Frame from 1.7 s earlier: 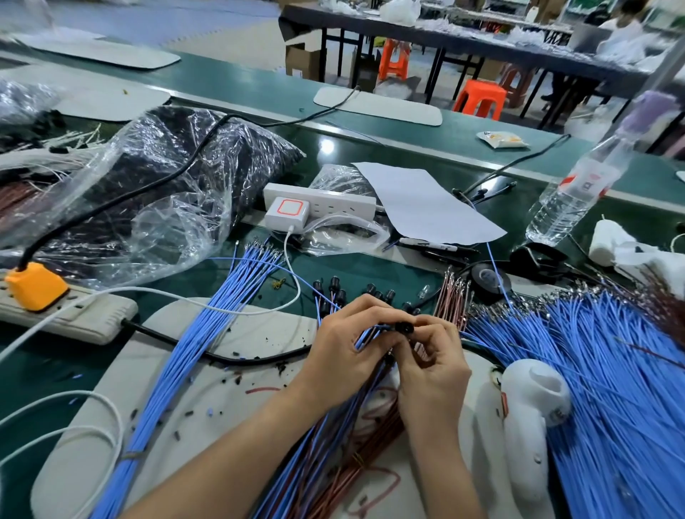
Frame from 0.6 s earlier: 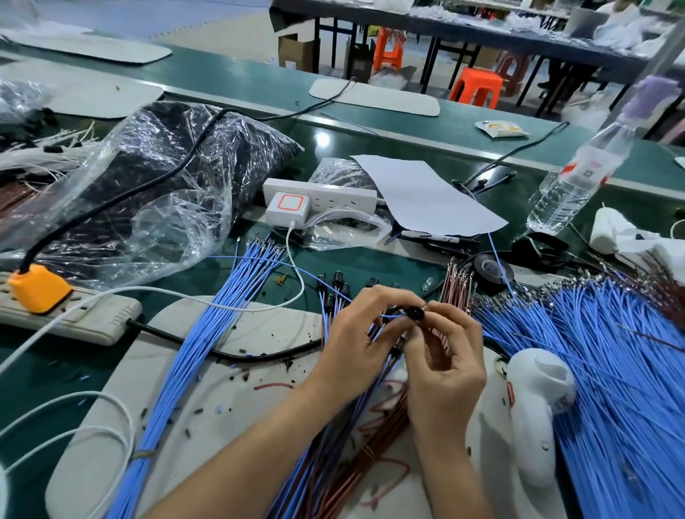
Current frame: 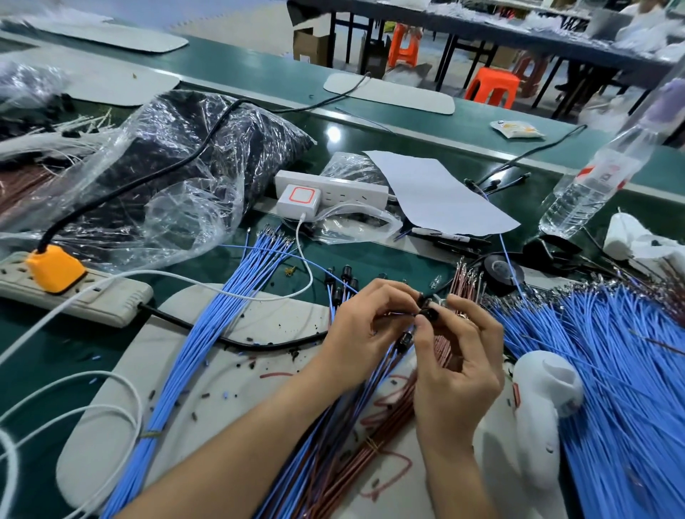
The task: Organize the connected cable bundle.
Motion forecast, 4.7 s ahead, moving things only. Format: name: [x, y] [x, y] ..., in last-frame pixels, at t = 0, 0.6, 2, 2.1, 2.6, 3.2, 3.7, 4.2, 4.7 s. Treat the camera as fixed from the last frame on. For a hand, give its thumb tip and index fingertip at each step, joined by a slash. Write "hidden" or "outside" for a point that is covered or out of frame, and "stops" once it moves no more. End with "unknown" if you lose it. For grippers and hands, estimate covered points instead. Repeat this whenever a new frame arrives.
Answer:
black socket with blue and brown wires: [427, 315] [422, 317] [420, 312] [420, 312] [421, 320] [419, 320] [420, 323] [419, 324] [421, 329]
left hand: [408, 314]/[415, 304] [406, 314]/[413, 310] [412, 313]/[422, 299] [410, 312]/[420, 297] [414, 317]/[425, 301] [414, 321]/[423, 308] [419, 325]/[428, 310] [415, 323]/[424, 319] [420, 332]/[425, 317]
right hand: [426, 315]/[438, 303] [411, 316]/[423, 307] [441, 310]/[443, 302] [440, 311]/[445, 306] [443, 312]/[446, 309] [433, 313]/[434, 309] [438, 313]/[428, 318] [431, 323]/[431, 323] [435, 318]/[433, 327]

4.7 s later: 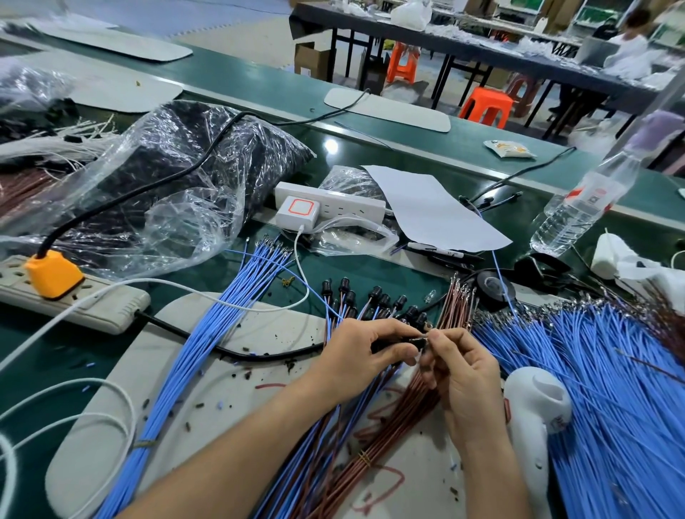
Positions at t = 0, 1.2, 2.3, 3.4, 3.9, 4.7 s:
black socket with blue and brown wires: [415, 344] [402, 321] [412, 336] [417, 336] [416, 335] [409, 331]
left hand: [414, 346]/[420, 331] [394, 326]/[413, 316] [403, 337]/[412, 325] [411, 337]/[425, 326] [410, 336]/[428, 323] [285, 374]/[319, 378]
right hand: [429, 333]/[427, 342] [428, 323]/[418, 326] [421, 333]/[417, 338] [428, 331]/[396, 331] [429, 330]/[395, 325] [469, 306]/[444, 307]

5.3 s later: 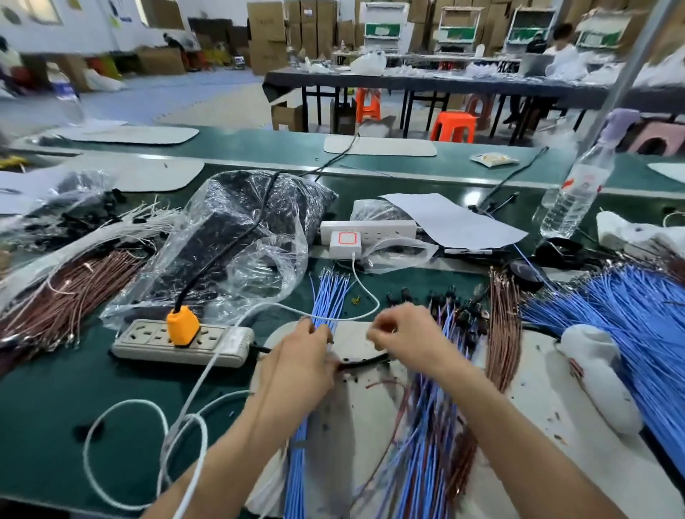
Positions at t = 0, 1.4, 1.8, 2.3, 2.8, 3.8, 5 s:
single blue wire: [348, 319] [440, 346] [449, 341] [449, 267] [468, 277] [487, 290] [488, 291]
small black socket: hidden hidden hidden hidden [376, 288] [401, 317] [400, 320]
left hand: [336, 348]/[329, 335] [260, 292]/[267, 292] [270, 277]/[285, 260] [293, 278]/[283, 276] [386, 291]/[397, 288] [406, 326]/[413, 309] [409, 326]/[410, 312]
right hand: [369, 330]/[369, 338] [371, 312]/[376, 335] [404, 326]/[422, 344] [449, 272]/[453, 295] [469, 260]/[450, 262] [477, 282]/[451, 286] [470, 288]/[442, 294]

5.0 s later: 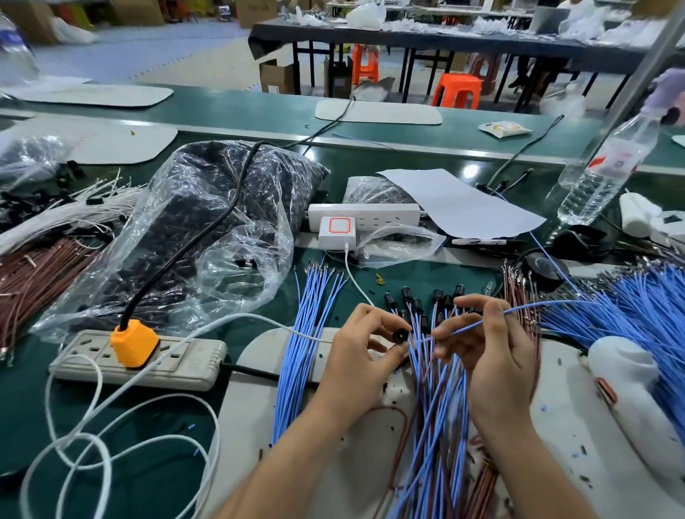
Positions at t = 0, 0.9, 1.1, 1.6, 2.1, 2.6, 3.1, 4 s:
single blue wire: [514, 308] [512, 331] [512, 338] [518, 344] [521, 337] [399, 285] [327, 319] [328, 310]
small black socket: [400, 336] [405, 338] [405, 340] [401, 341] [420, 328] [516, 311] [427, 326] [415, 334]
left hand: [411, 342]/[413, 328] [412, 348]/[418, 331] [413, 349]/[418, 333] [410, 347]/[404, 336] [401, 339]/[411, 330] [269, 303]/[285, 288] [408, 333]/[420, 302] [402, 333]/[405, 324]
right hand: [491, 303]/[454, 307] [463, 314]/[434, 312] [454, 317]/[427, 316] [443, 308]/[414, 307] [423, 320]/[418, 315] [524, 308]/[532, 311] [439, 315]/[441, 309] [407, 336]/[412, 320]

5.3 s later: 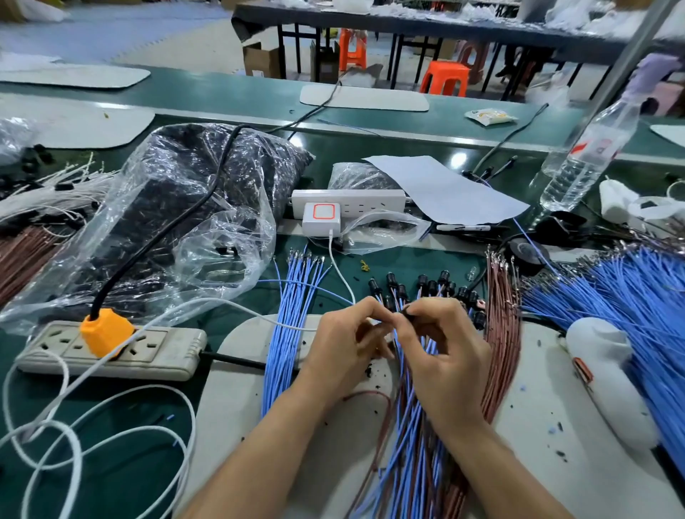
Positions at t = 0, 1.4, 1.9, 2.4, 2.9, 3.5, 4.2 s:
single blue wire: [321, 290] [315, 286] [300, 279] [303, 280] [323, 285] [324, 283] [320, 293]
small black socket: [405, 314] [392, 308] [321, 269] [320, 275] [385, 309] [390, 318] [391, 324]
single brown wire: hidden hidden [377, 295] [381, 272] [414, 271] [492, 249] [497, 254]
left hand: [383, 323]/[395, 320] [398, 316]/[402, 300] [323, 279]/[334, 268] [320, 280]/[328, 268] [391, 321]/[399, 304] [399, 324]/[408, 310] [399, 335]/[412, 311]
right hand: [399, 315]/[408, 311] [477, 259]/[472, 255] [397, 324]/[399, 328] [452, 292]/[435, 295] [468, 284]/[453, 304] [465, 284]/[451, 281] [466, 284]/[456, 281]

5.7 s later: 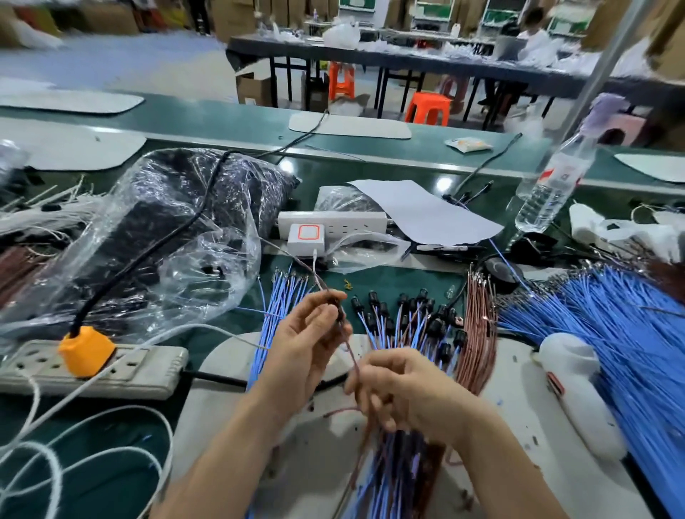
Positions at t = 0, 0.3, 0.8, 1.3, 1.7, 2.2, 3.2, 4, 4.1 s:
single blue wire: [278, 318] [285, 321] [293, 307] [297, 299] [311, 292] [301, 303] [304, 304] [296, 313] [295, 313]
small black socket: [336, 311] [361, 323] [358, 322] [368, 324] [385, 335] [377, 331] [385, 337] stops
single brown wire: [345, 340] [365, 350] [366, 360] [369, 402] [366, 419] [360, 441] [361, 461] [356, 471] [356, 467]
left hand: [336, 311]/[344, 297] [357, 328]/[366, 300] [359, 320]/[366, 306] [368, 328]/[379, 305] [386, 337]/[395, 317] [377, 334]/[383, 315] [380, 343]/[387, 324] [384, 344]/[386, 326] [385, 340]/[385, 325]
right hand: [345, 381]/[350, 395] [354, 394]/[363, 413] [355, 367]/[361, 380] [356, 352]/[369, 350] [375, 341]/[372, 337] [371, 342]/[381, 346] [371, 346]/[377, 345] [378, 342]/[376, 339] [378, 341]/[376, 340]

